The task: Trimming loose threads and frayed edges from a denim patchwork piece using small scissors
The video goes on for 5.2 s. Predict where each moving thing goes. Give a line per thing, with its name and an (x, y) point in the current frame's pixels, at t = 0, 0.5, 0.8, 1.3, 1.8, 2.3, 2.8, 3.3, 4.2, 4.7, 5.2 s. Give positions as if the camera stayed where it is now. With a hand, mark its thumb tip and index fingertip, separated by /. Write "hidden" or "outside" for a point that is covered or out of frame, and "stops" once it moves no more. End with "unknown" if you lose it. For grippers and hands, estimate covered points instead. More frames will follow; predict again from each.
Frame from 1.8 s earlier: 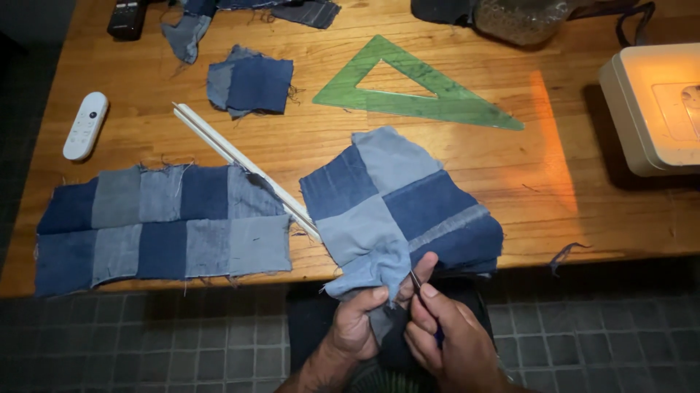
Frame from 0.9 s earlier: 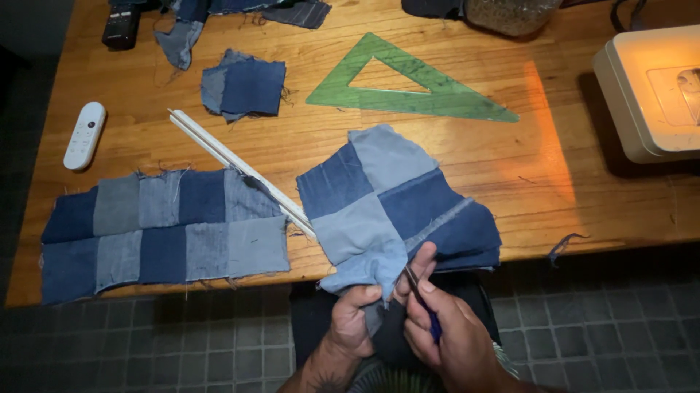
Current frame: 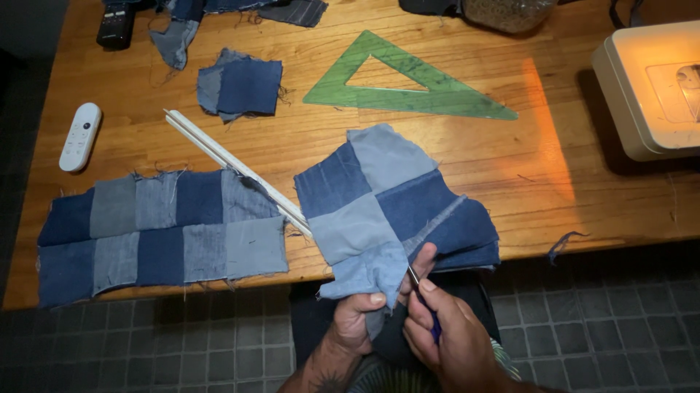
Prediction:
denim patchwork piece: (385, 218) (384, 221) (385, 222) (384, 224) (373, 225) (376, 223) (410, 194) (427, 198) (447, 193) (448, 188) (445, 199)
small purple-handled thread scissors: (425, 298) (426, 299) (426, 298) (426, 300) (457, 262) (481, 243) (517, 148) (455, 276) (466, 243) (471, 225) hidden
left hand: (380, 300)/(426, 254) (379, 302)/(425, 254) (381, 302)/(423, 256) (379, 308)/(427, 253) (390, 299)/(414, 290) (376, 277)/(392, 279) (353, 224)/(371, 211) (373, 264)/(338, 175) (352, 346)/(342, 326) (420, 292)/(415, 263) (367, 285)/(365, 282)
right hand: (423, 278)/(425, 327) (423, 280)/(426, 327) (423, 280)/(427, 326) (423, 281)/(430, 327) (450, 264)/(442, 241) (482, 253)/(459, 226) (517, 157)/(516, 134) (431, 279)/(427, 266) (477, 221)/(471, 189) (447, 227)/(444, 205) (482, 232)/(487, 198)

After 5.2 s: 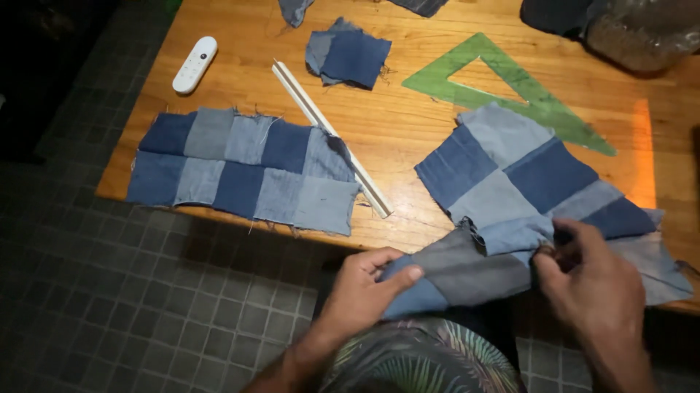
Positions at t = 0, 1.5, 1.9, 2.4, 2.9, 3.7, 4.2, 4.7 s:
denim patchwork piece: (520, 213) (519, 211) (540, 218) (509, 206) (495, 221) (496, 214) (490, 222) (501, 225)
small purple-handled thread scissors: hidden (586, 237) (542, 311) (588, 246) (599, 250) (622, 270) (649, 317) (505, 324)
left hand: (420, 271)/(416, 268) (487, 251)/(459, 235) (471, 266)/(480, 253) (455, 210)/(444, 141) (495, 282)/(486, 271) (486, 257)/(476, 255) (471, 265)/(479, 259) (467, 270)/(488, 258)
right hand: (545, 257)/(559, 225) (539, 218)/(538, 213) (522, 278)/(521, 263) (545, 233)/(585, 210) (566, 225)/(574, 224) (581, 228)/(590, 226) (624, 296)/(612, 264) (484, 342)/(529, 318)

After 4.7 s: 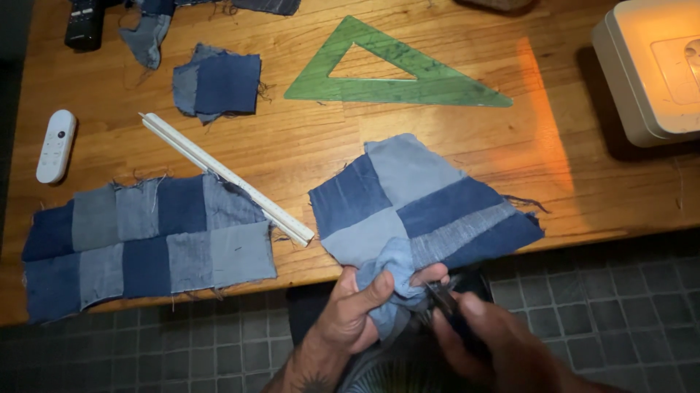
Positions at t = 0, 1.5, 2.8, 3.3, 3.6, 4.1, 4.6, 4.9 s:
small purple-handled thread scissors: (452, 311) (442, 303) stops
left hand: (390, 279)/(413, 254) (392, 285)/(414, 253) (394, 295)/(414, 232) (394, 298)/(419, 235) (393, 299)/(417, 236) (392, 302)/(414, 231) (391, 305)/(412, 231) (393, 307)/(417, 237)
right hand: (440, 333)/(468, 302) (434, 286)/(448, 335) (434, 289)/(450, 335) (433, 291)/(447, 336) (432, 290)/(446, 335) (431, 289)/(449, 333) (431, 292)/(446, 338) (430, 290)/(443, 336)

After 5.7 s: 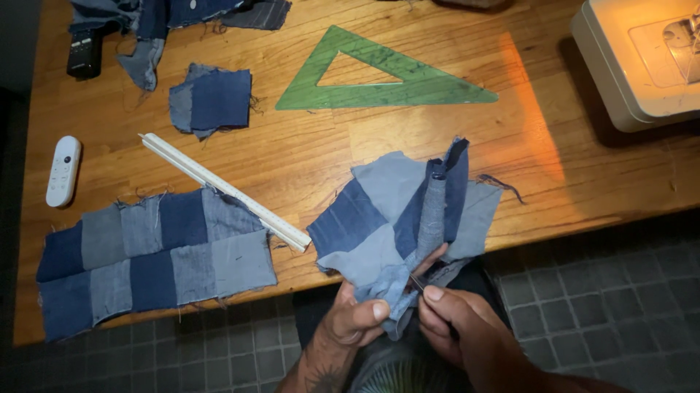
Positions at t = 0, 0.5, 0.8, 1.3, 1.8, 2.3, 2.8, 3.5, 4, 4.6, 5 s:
denim patchwork piece: (405, 229) (405, 230) (404, 230) (406, 232) (407, 231) (405, 230) (396, 224) (410, 212) (417, 211) (409, 211) (410, 172)
small purple-handled thread scissors: (433, 301) (432, 301) (431, 300) (428, 300) (426, 299) (425, 299) (491, 214) (515, 213) (521, 247) (502, 236) (479, 234)
left hand: (384, 309)/(412, 231) (382, 314)/(414, 237) (382, 314)/(413, 238) (374, 314)/(420, 235) (373, 315)/(417, 232) (365, 310)/(412, 226) (398, 278)/(426, 255) (404, 259)/(408, 272) (407, 247)/(399, 270) (383, 253)/(369, 217) (384, 165)/(346, 162)
right hand: (426, 289)/(443, 334) (425, 291)/(441, 334) (423, 289)/(442, 333) (422, 291)/(442, 334) (421, 291)/(441, 336) (425, 292)/(443, 334) (459, 201)/(464, 208) (473, 214)/(482, 229) (474, 240)/(483, 248) (470, 246)/(480, 268) (455, 246)/(441, 269)

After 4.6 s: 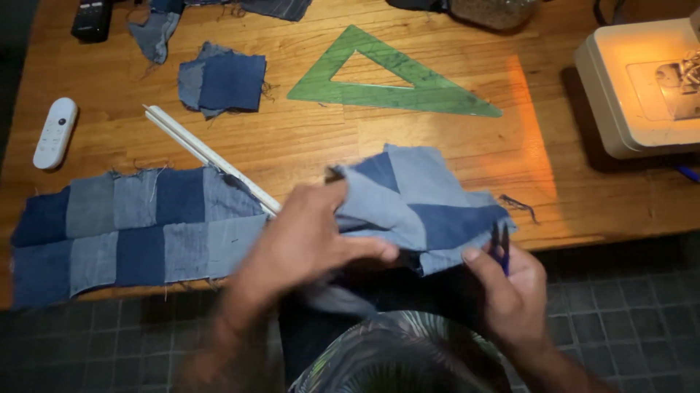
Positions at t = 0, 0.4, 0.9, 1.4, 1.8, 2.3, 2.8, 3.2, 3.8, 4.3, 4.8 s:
denim patchwork piece: (416, 213) (419, 176) (408, 199) (406, 202) (404, 208) (401, 206) (397, 213) (403, 213) (403, 245) (387, 215) (361, 212)
small purple-handled thread scissors: (500, 247) (480, 241) (452, 269) (427, 292) (429, 286) (431, 285) (424, 283) (459, 231) (419, 219) (496, 232) (420, 321)
left hand: (390, 250)/(378, 215) (403, 164)/(369, 157) (402, 263)/(388, 240) (397, 283)/(402, 247) (398, 283)/(413, 237) (404, 282)/(414, 236) (398, 292)/(408, 224) (403, 298)/(414, 208) (425, 268)/(432, 255) (387, 247)/(371, 212) (376, 239)/(382, 216)
right hand: (468, 253)/(476, 275) (456, 252)/(441, 272) (455, 297)/(461, 327) (422, 305)/(440, 310) (424, 300)/(432, 303) (422, 296)/(440, 297) (431, 283)/(461, 317) (427, 254)/(423, 226) (430, 226)/(359, 180) (468, 225)/(452, 222) (429, 313)/(395, 273)

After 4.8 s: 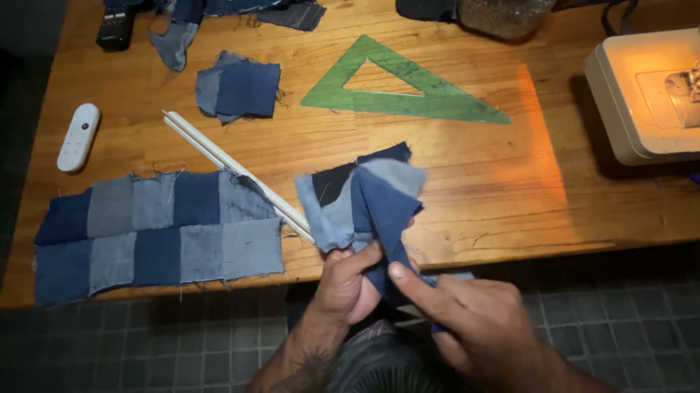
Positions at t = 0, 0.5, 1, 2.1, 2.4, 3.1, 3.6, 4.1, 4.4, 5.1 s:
denim patchwork piece: (370, 213) (384, 229) (393, 238) (377, 242) (382, 237) (378, 241) stops
small purple-handled thread scissors: (430, 320) (473, 276) (471, 269) (440, 275) (467, 254) (455, 273) (429, 312) (427, 305) (427, 313) (438, 313)
left hand: (384, 241)/(390, 218) (397, 255)/(399, 249) (370, 213)/(377, 235) (379, 305)/(385, 285) (390, 300)/(393, 275) (390, 302)/(410, 271) (392, 306)/(411, 276) (390, 305)/(411, 276) (394, 312)/(415, 281) (394, 314)/(417, 283)
right hand: (438, 312)/(405, 272) (442, 278)/(440, 273) (446, 276)/(435, 265) (417, 283)/(441, 305) (429, 256)/(439, 280) (434, 264)/(431, 275) (436, 310)/(456, 356) (432, 303)/(456, 350) (430, 308)/(459, 351) (440, 309)/(467, 357)

